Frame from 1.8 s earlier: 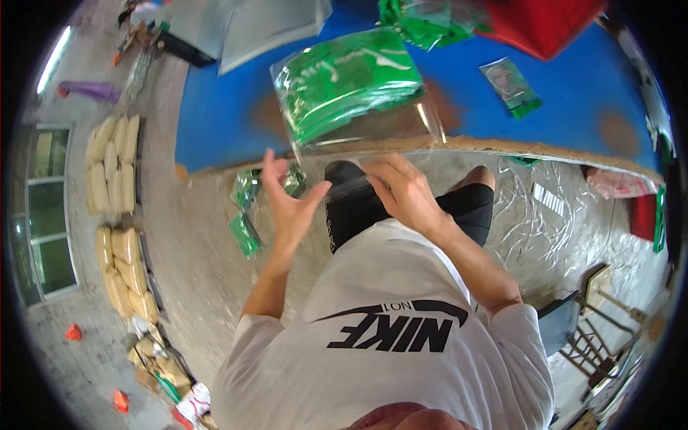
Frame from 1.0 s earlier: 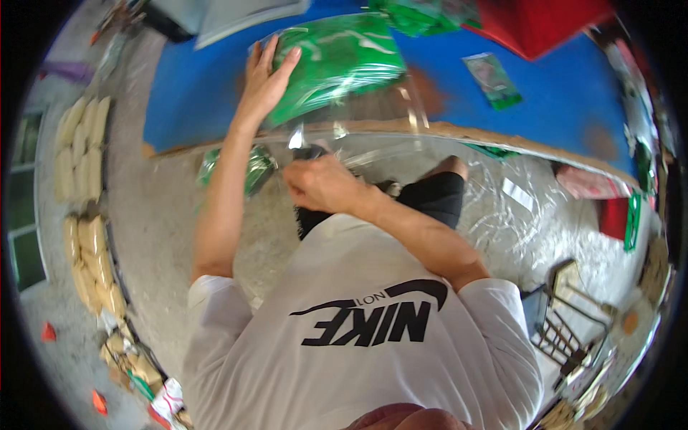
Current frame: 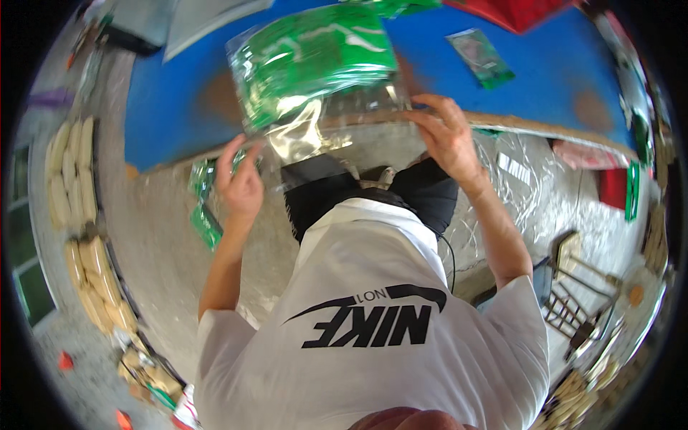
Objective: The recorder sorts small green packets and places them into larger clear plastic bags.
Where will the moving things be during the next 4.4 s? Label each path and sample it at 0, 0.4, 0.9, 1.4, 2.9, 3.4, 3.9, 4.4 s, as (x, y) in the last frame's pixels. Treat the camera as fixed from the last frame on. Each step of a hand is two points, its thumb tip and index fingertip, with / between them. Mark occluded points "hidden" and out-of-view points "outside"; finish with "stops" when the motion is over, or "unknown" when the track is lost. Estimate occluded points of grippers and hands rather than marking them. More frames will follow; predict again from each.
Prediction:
large clear plastic bag filled with green packets: (317, 67) (314, 61) (334, 48) (326, 26) (309, 97) (310, 101) stops
left hand: (249, 155)/(252, 142) (262, 148)/(267, 144) (204, 17)/(211, 17) (200, 26)/(209, 23) (206, 112)/(219, 123) (223, 133)/(234, 145) (222, 142)/(235, 149) (231, 91)/(199, 80)
right hand: (422, 127)/(411, 113) (425, 109)/(421, 101) outside outside (397, 71)/(398, 96) (394, 83)/(396, 107) (402, 89)/(401, 106) (377, 32)/(392, 16)

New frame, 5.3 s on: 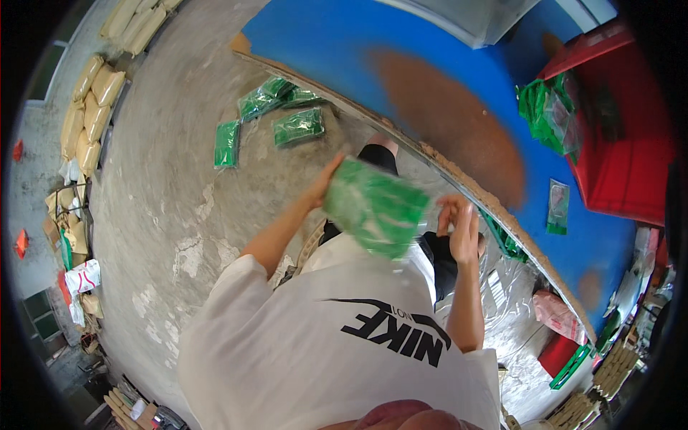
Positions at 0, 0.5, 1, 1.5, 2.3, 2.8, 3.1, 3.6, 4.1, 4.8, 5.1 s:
large clear plastic bag filled with green packets: (375, 206) (261, 123) hidden hidden hidden hidden hidden hidden hidden hidden hidden
hand-sized stack of green and clear packets: (558, 206) (558, 206) (553, 189) (460, 164) (428, 162) (407, 152) (432, 178) (397, 162) (428, 176) (414, 163) (401, 171)
loose pile of small green packets: (549, 115) (549, 115) (549, 115) (549, 115) (520, 138) (528, 144) (528, 144) (516, 136) (505, 129) (534, 142) (510, 130)
left hand: (339, 155)/(356, 168) (261, 159)/(280, 168) (353, 153)/(354, 154) (423, 172)/(429, 177) (415, 186)/(422, 181) (393, 170)/(399, 157) (407, 173)/(416, 167) (388, 176)/(390, 164) (415, 192)/(421, 177) (402, 176)/(414, 168) (388, 182)/(398, 169)
right hand: (461, 201)/(439, 205) (457, 215)/(443, 221) (550, 206)/(552, 204) (462, 186)/(459, 176) (501, 144)/(531, 131) (470, 193)/(478, 181) (452, 202)/(447, 191) (503, 107)/(546, 109) (524, 167)/(547, 155) (473, 196)/(470, 188) (514, 129)/(558, 134)

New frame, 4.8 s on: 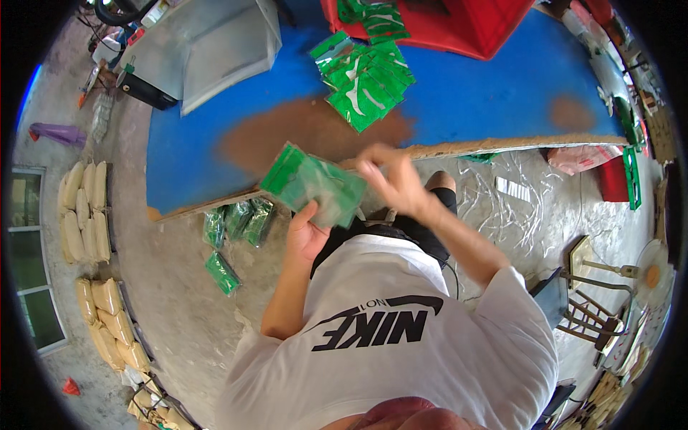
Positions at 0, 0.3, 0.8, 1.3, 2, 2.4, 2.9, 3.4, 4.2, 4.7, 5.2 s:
hand-sized stack of green and clear packets: (312, 186) (310, 199) (320, 198) (313, 166) (272, 128) (293, 154) (287, 180) (310, 187) (321, 183) (338, 184) (338, 177)
loose pile of small green packets: (364, 80) (362, 84) (371, 73) (415, 83) (433, 93) (400, 87) (415, 88) (415, 88) (415, 88) (415, 88) (403, 102)
left hand: (312, 203)/(320, 187) (309, 216)/(312, 198) (317, 215)/(322, 197) (314, 185)/(317, 161) (275, 140)/(269, 128) (281, 170)/(286, 155) (276, 196)/(286, 180) (313, 203)/(308, 186) (322, 206)/(322, 187) (340, 207)/(346, 189) (334, 205)/(342, 187)
right hand: (355, 171)/(361, 164) (369, 77)/(409, 39) (381, 72)/(388, 63) (437, 71)/(429, 60) (454, 90)/(450, 75) (404, 49)/(410, 65) (322, 88)/(338, 64) (346, 141)/(335, 135) (384, 159)/(388, 132) (395, 159)/(389, 139) (402, 153)/(410, 121)

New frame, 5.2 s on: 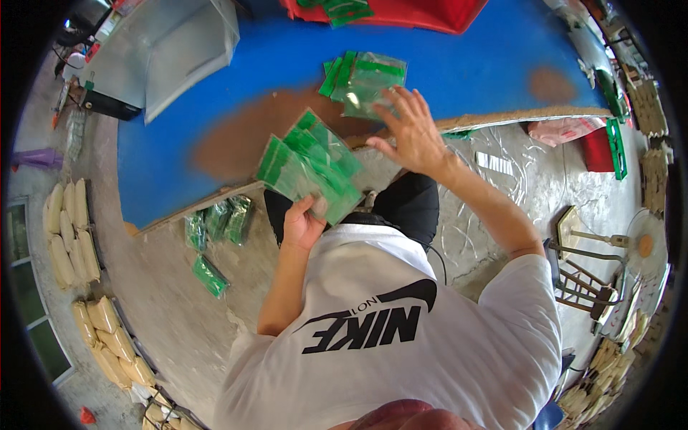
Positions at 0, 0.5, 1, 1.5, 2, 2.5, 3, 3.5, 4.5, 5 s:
hand-sized stack of green and clear packets: (310, 168) (308, 172) (307, 171) (302, 172) (253, 146) (259, 151) (292, 177) (285, 184) (295, 133) (294, 176)
loose pile of small green packets: (368, 83) (349, 93) (352, 87) hidden hidden hidden hidden hidden hidden hidden
heap of green packets with white logos: (337, 10) (337, 10) (337, 10) (337, 10) outside outside stops
left hand: (308, 198)/(315, 177) (311, 200)/(315, 179) (312, 193)/(314, 173) (305, 200)/(308, 179) (273, 158)/(251, 153) (266, 184)/(258, 165) (291, 205)/(293, 191) (288, 219)/(287, 193) (307, 164)/(291, 142) (293, 203)/(297, 185)
right hand: (374, 137)/(380, 103) (375, 132)/(373, 104) (354, 181)/(339, 162) (350, 61)/(349, 61) outside (358, 59)/(371, 36) (315, 68)/(315, 41) (353, 136)/(346, 132) (369, 57)/(385, 30) (340, 172)/(322, 149)

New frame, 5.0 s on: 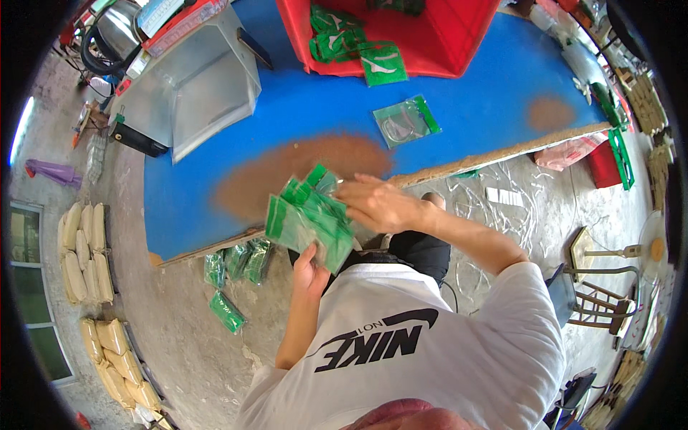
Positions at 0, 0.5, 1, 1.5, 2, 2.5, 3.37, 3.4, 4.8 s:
hand-sized stack of green and clear packets: (312, 220) (312, 212) (282, 238) (294, 162) (304, 196) (300, 165) (292, 244) (293, 243) (294, 226)
small bunch of green packets: outside outside outside outside (385, 2) (369, 26) (324, 147) (323, 146) (322, 122)
left hand: (311, 245)/(314, 228) (314, 242)/(317, 222) (282, 251)/(301, 218) (316, 190)/(294, 175) (327, 215)/(312, 205) (324, 191)/(303, 178) (288, 277)/(300, 254) (288, 277)/(301, 254) (296, 247)/(304, 230)
right hand: (353, 217)/(336, 195) (344, 96)/(358, 74) (355, 207)/(354, 191) (371, 43)/(381, 36) (398, 4)/outside (388, 36)/(386, 26) (347, 212)/(336, 191) (350, 207)/(340, 190) (324, 223)/(318, 216)

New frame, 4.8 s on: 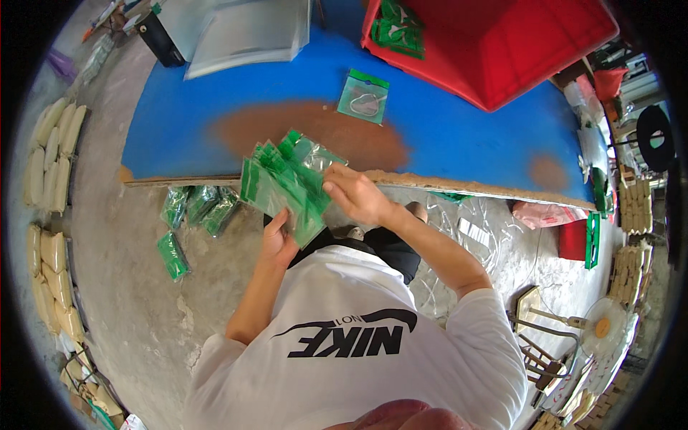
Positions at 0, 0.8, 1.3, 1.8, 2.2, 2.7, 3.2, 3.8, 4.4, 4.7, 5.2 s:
hand-sized stack of green and clear packets: (290, 186) (289, 187) (268, 189) (267, 202) (275, 185) (281, 161) (266, 143) (304, 152) (283, 163) (274, 175) (280, 183)
heap of green packets with white logos: (398, 28) (398, 28) (388, 17) (399, 33) (382, 74) (383, 109) (389, 112) (389, 112) (389, 112) (389, 112) (379, 113)
left hand: (283, 208)/(295, 194) (286, 221)/(289, 202) (274, 224)/(267, 203) (272, 235)/(267, 215) (278, 218)/(269, 195) (278, 193)/(282, 171) (254, 173)/(268, 152) (289, 177)/(312, 160) (275, 190)/(284, 173) (268, 198)/(273, 181) (271, 213)/(281, 191)
right hand: (326, 192)/(321, 184) (367, 116)/(377, 98) (374, 39)/(402, 15) (378, 22)/(382, 1) (382, 66)/(414, 52) (412, 71)/(427, 64) (469, 81)/(465, 82) (373, 149)/(372, 136) (292, 205)/(303, 170) (362, 124)/(370, 109) (353, 121)/(365, 88)

